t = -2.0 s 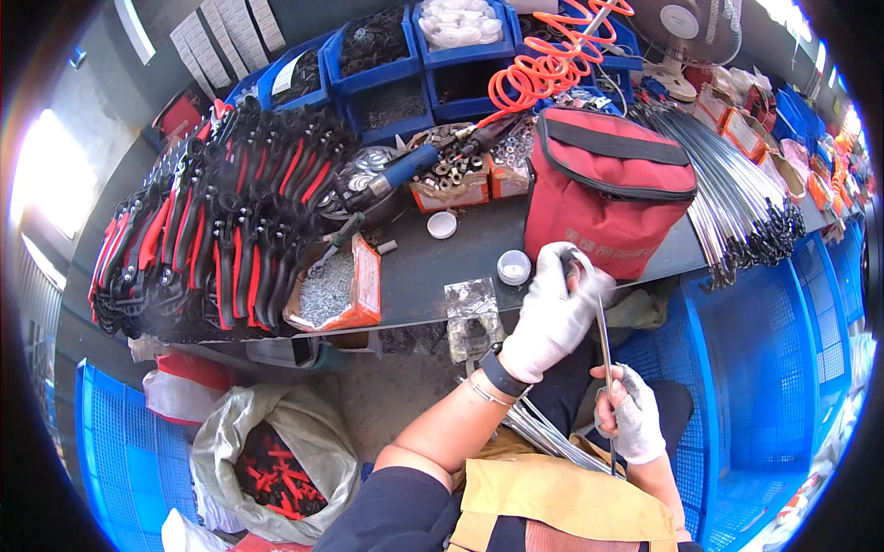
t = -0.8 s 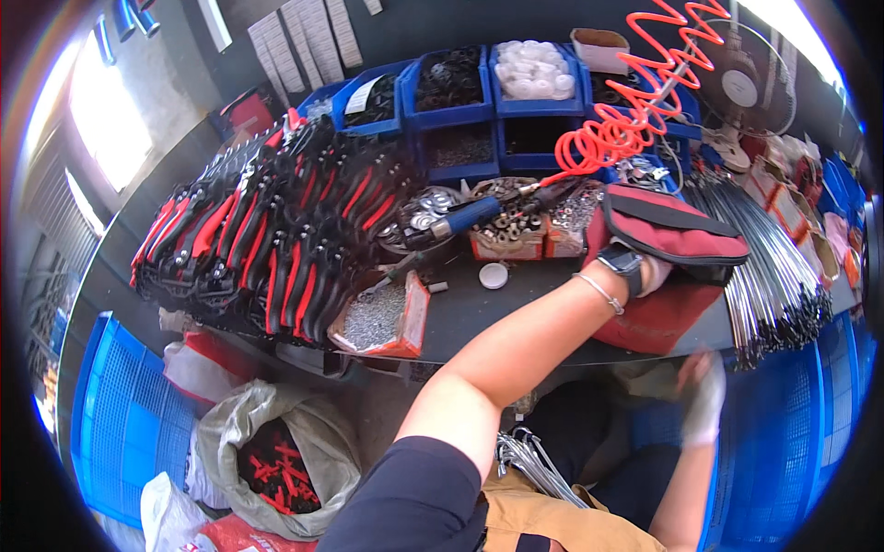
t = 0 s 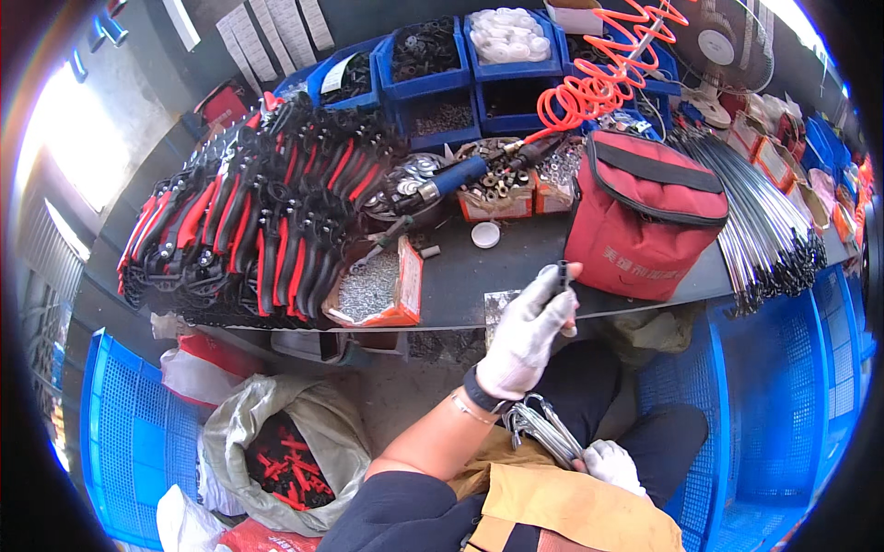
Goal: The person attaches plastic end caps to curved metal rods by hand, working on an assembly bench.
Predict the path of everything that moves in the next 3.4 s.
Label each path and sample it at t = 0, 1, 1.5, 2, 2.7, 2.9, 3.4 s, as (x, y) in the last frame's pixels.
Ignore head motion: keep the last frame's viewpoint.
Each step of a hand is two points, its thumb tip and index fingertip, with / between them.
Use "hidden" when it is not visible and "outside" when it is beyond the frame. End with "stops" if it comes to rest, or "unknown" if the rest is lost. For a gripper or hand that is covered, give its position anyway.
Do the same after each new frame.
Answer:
red zippered fabric bag: (645, 215) (645, 215) (645, 215) (645, 215) (687, 228) (651, 216) (650, 209)
hooked metal rod: hidden (623, 336) (626, 359) (630, 379) hidden hidden hidden
black plastic end cap: (562, 276) (525, 290) (574, 301) hidden hidden hidden hidden
left hand: (570, 295)/(575, 273) (537, 298)/(522, 282) (563, 296)/(581, 293) (644, 339)/(644, 325) (674, 196)/(683, 177) (654, 192)/(662, 178) (683, 202)/(692, 189)
right hand: (575, 466)/(586, 458) (623, 366)/(609, 345) (628, 381)/(611, 367) (636, 399)/(621, 387) (772, 217)/(761, 211) (744, 235)/(729, 226) (578, 461)/(590, 452)

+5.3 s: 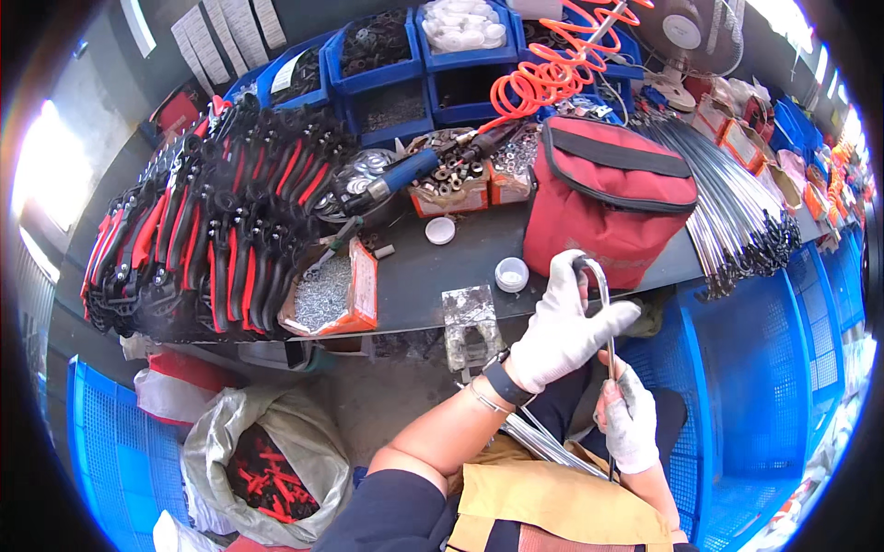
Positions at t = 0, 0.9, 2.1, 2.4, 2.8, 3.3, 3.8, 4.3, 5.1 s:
hooked metal rod: hidden hidden hidden hidden hidden (567, 328) (590, 341) (611, 357) (698, 360)
black plastic end cap: hidden hidden (545, 243) (510, 294) (486, 287) (452, 279) (484, 286) (553, 292) hidden
left hand: (598, 299)/(585, 267) (620, 189)/(632, 154) (533, 230)/(531, 200) (503, 290)/(503, 273) (451, 283)/(447, 262) (443, 283)/(455, 270) (494, 295)/(479, 277) (548, 294)/(563, 289) (629, 293)/(633, 257)
right hand: (605, 383)/(598, 357) (740, 183)/(733, 181) (535, 443)/(541, 439) (531, 438)/(536, 433) (536, 432)/(538, 429) (570, 352)/(569, 316) (596, 376)/(581, 347) (610, 387)/(599, 360) (720, 358)/(704, 342)

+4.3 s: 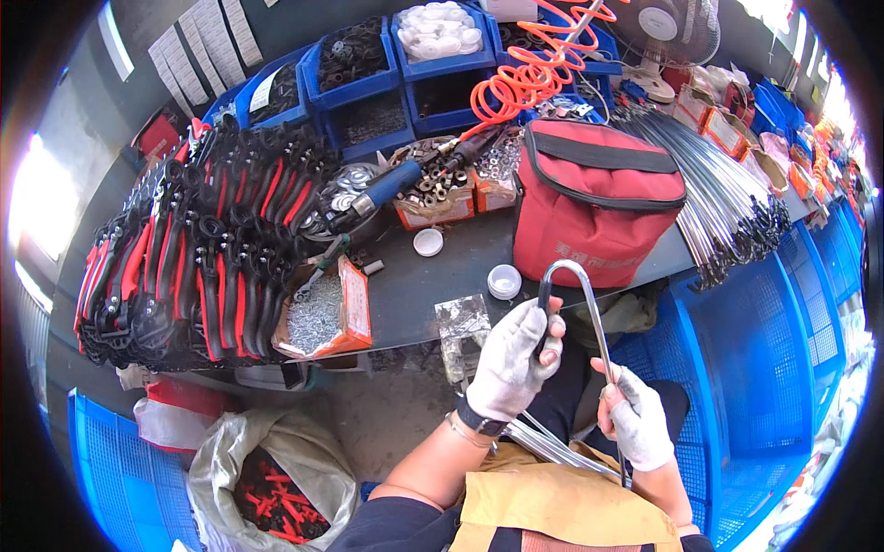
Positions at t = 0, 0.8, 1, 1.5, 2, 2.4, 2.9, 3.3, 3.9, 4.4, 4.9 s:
hooked metal rod: (606, 362) (695, 356) (821, 220) hidden hidden hidden hidden hidden hidden hidden hidden
hooked metal rod: hidden hidden hidden hidden hidden (587, 414) (560, 330) (575, 347) (609, 353) (597, 371) hidden
black plastic end cap: hidden hidden hidden hidden hidden (500, 297) (471, 290) (479, 303) (567, 261) (578, 293) hidden
left hand: (538, 307)/(553, 300) (620, 299)/(622, 263) (577, 216)/(595, 203) (596, 179)/(602, 158) (614, 160)/(614, 149) (500, 316)/(499, 283) (477, 310)/(467, 290) (486, 309)/(472, 293) (609, 302)/(572, 259) (608, 324)/(588, 287) (574, 225)/(590, 207)
right hand: (608, 392)/(594, 366) (716, 352)/(698, 338) (857, 216)/(848, 212) (708, 198)/(691, 195) (551, 456)/(559, 444) (590, 423)/(589, 420) (571, 356)/(562, 317) (584, 375)/(565, 341) (606, 381)/(597, 354) (604, 391)/(597, 364) unknown

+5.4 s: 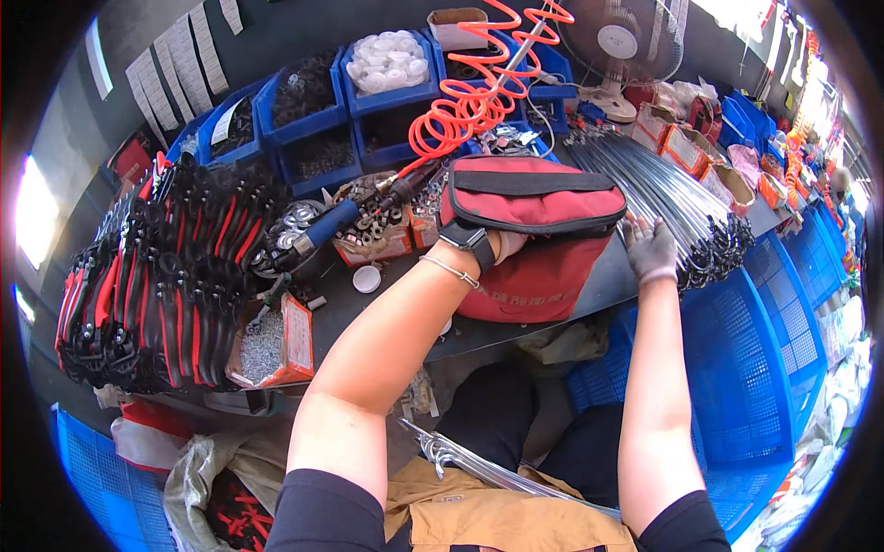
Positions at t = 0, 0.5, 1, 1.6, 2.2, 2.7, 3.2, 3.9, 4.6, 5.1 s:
hooked metal rod: hidden hidden (505, 386) (515, 373) (537, 376) (573, 377) (557, 389) (557, 406) hidden hidden
black plastic end cap: hidden hidden (393, 332) (400, 331) (468, 327) (507, 314) (522, 294) hidden hidden hidden
left hand: (534, 211)/(535, 192) (549, 200)/(556, 180) (398, 340)/(399, 319) (385, 336)/(376, 326) (459, 353)/(464, 341) (492, 326)/(511, 316) (563, 349)/(528, 293) (554, 343)/(566, 321) (497, 246)/(517, 224) (535, 201)/(543, 175)
right hand: (660, 221)/(649, 218) (501, 479)/(511, 474) (510, 411)/(498, 386) (515, 390)/(500, 370) (538, 394)/(519, 378) (573, 396)/(555, 378) (557, 409)/(545, 389) (566, 406)/(550, 392) (657, 204)/(648, 203) (491, 478)/(499, 470)

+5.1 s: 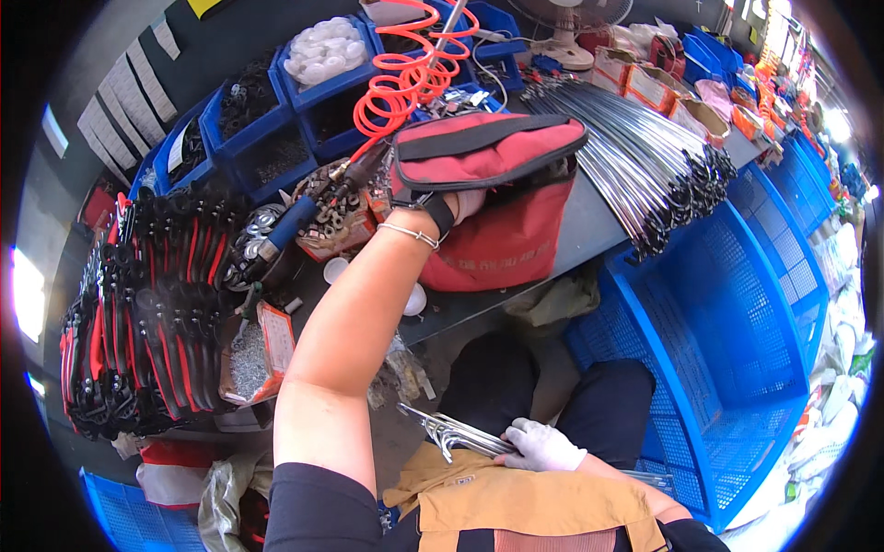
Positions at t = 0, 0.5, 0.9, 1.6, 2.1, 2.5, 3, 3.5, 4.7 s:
hooked metal rod: hidden (510, 437) (472, 316) (493, 356) (523, 346) (523, 356) (524, 371) (788, 123) (570, 179)
black plastic end cap: hidden (407, 246) (364, 323) (397, 318) (454, 293) (465, 268) (482, 290) hidden (592, 231)
left hand: (496, 160)/(500, 132) (419, 266)/(416, 235) (359, 334)/(361, 318) (372, 334)/(359, 319) (433, 328)/(441, 318) (488, 299)/(460, 271) (502, 327)/(476, 286) (457, 250)/(473, 231) (499, 164)/(504, 150)
right hand: (502, 453)/(509, 443) (518, 442)/(522, 436) (478, 336)/(462, 316) (492, 369)/(471, 349) (519, 355)/(497, 338) (526, 367)/(508, 351) (523, 379)/(504, 363) unknown

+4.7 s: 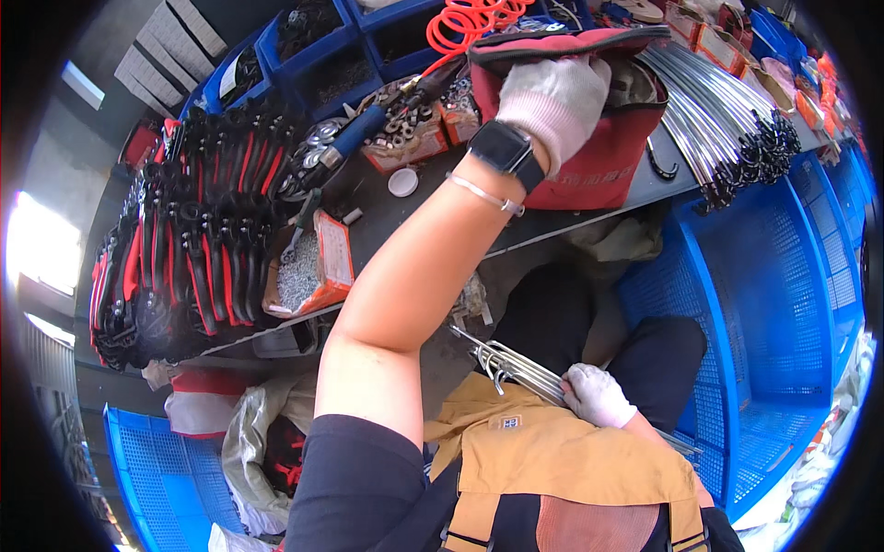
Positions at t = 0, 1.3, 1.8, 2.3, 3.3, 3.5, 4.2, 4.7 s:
red zippered fabric bag: (577, 121) (562, 116) (562, 116) (573, 117) (555, 126) stops
hooked metal rod: (651, 144) (651, 144) (651, 144) (651, 144) (651, 144) (651, 144) (651, 144) (636, 97)
hooked metal rod: hidden (579, 283) (596, 304) hidden (652, 149) (652, 149) hidden hidden
black plastic end cap: hidden (501, 231) hidden hidden (684, 199) (684, 199) hidden hidden
left hand: (580, 88)/(585, 76) (484, 245)/(493, 231) (582, 238)/(570, 204) (534, 153)/(552, 133) (547, 152)/(553, 122) (545, 153)/(550, 118) (530, 160)/(531, 125) (533, 155)/(537, 123)
right hand: (563, 388)/(568, 384) (584, 315)/(569, 279) (602, 330)/(596, 295) unknown

